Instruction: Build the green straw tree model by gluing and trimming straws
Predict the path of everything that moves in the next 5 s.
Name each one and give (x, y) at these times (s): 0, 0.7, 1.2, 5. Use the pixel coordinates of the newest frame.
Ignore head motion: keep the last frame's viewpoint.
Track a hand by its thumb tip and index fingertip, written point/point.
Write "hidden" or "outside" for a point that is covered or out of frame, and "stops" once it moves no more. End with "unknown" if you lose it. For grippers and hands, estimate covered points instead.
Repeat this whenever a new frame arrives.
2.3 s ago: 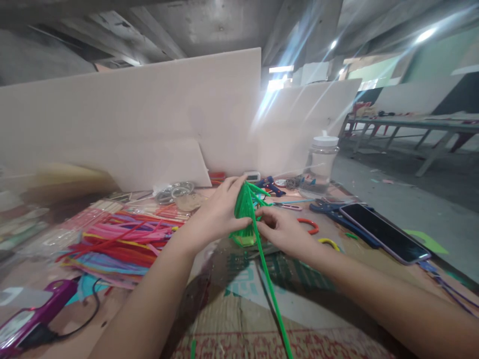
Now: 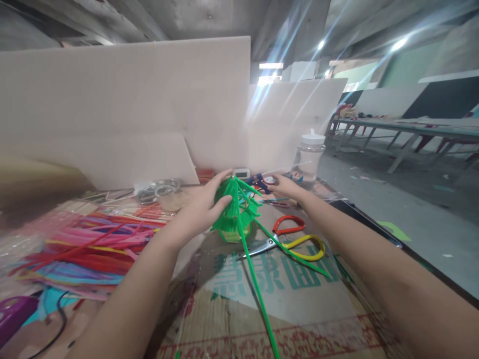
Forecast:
blue hot glue gun: (259, 182) (283, 164) (296, 202) (282, 208)
left hand: (232, 195)/(233, 173) (239, 223)/(243, 193) (239, 216)/(243, 183) (237, 218)/(246, 179)
right hand: (266, 188)/(268, 180) (274, 174)/(274, 176) (281, 203)/(279, 208) (270, 219)/(281, 217)

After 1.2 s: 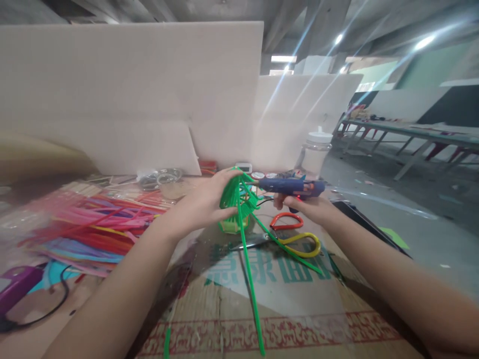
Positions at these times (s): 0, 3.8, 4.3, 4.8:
blue hot glue gun: (292, 186) (280, 201) (295, 173) (281, 176)
left hand: (236, 207)/(243, 175) (234, 208)/(246, 171) (234, 206)/(237, 165) (234, 206)/(240, 166)
right hand: (280, 197)/(278, 202) (267, 212)/(279, 211) (285, 181)/(283, 193) unknown

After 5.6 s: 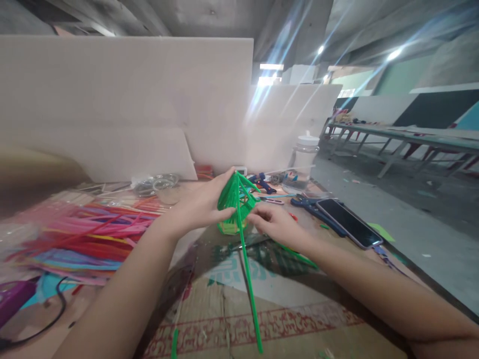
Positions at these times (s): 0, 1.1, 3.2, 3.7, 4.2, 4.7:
red and yellow handled scissors: (251, 246) (251, 246) hidden (305, 206) (305, 207) (291, 214)
long green straw: (249, 277) (282, 271) (246, 275) stops
left hand: (233, 209)/(235, 169) (235, 208)/(239, 170) (231, 199)/(241, 196) (229, 197)/(238, 199) (229, 190)/(242, 172) (228, 184)/(232, 173)
right hand: (247, 214)/(253, 225) (240, 218)/(240, 214) unknown

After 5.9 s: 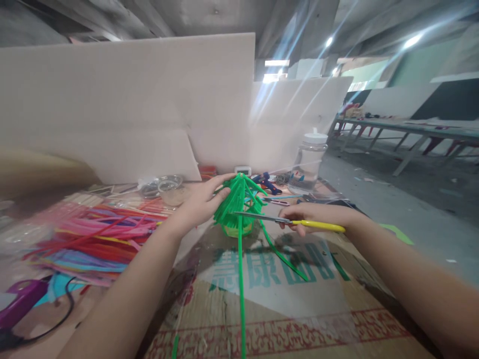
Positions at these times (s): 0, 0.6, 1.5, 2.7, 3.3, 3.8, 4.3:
green straw tree model: (239, 206) (238, 205) (238, 202) (237, 201) (238, 199) (227, 205) (229, 209)
long green straw: (242, 284) (242, 284) (242, 284) (297, 250) (291, 218) (267, 214) (269, 175)
left hand: (231, 189)/(236, 175) (229, 187)/(233, 173) (228, 191)/(233, 171) (228, 188)/(231, 174) (231, 186)/(231, 174) (219, 182)/(222, 177) (228, 183)/(230, 177)
right hand: (289, 234)/(283, 231) (294, 238)/(282, 231) (292, 224)/(278, 215) (265, 213)/(265, 216) (273, 192)/(279, 194) (256, 197)/(262, 196) (257, 185)/(254, 180)

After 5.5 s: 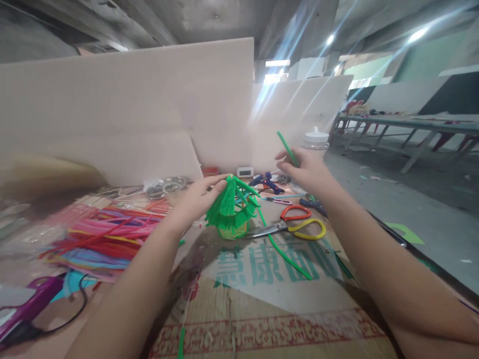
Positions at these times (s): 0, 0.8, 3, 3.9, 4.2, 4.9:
green straw tree model: (232, 207) (232, 208) (228, 205) (226, 202) stops
blue hot glue gun: (266, 182) hidden (263, 176) (274, 166) (274, 169) (268, 183)
long green straw: (287, 150) (262, 169) (198, 161) (212, 183) stops
left hand: (229, 182)/(232, 176) (229, 182)/(231, 177) (200, 163)/(205, 171) (225, 192)/(221, 182) stops
right hand: (278, 162)/(278, 163) (254, 177)/(251, 182) (268, 183)/(273, 190) (267, 174)/(267, 179) (267, 184)/(270, 187) (258, 196)/(270, 203)

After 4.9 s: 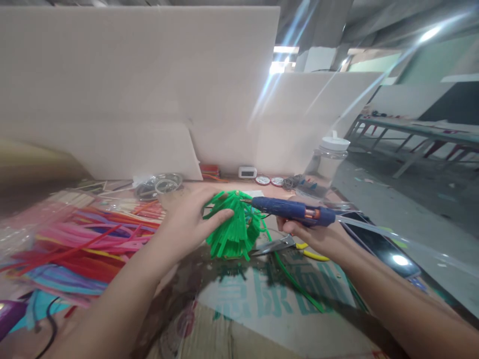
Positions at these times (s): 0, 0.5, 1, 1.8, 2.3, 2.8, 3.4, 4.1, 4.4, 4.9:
blue hot glue gun: (292, 210) (289, 210) (291, 212) (291, 212) (289, 212) (292, 213) (290, 218) (291, 228) (292, 233) (292, 233)

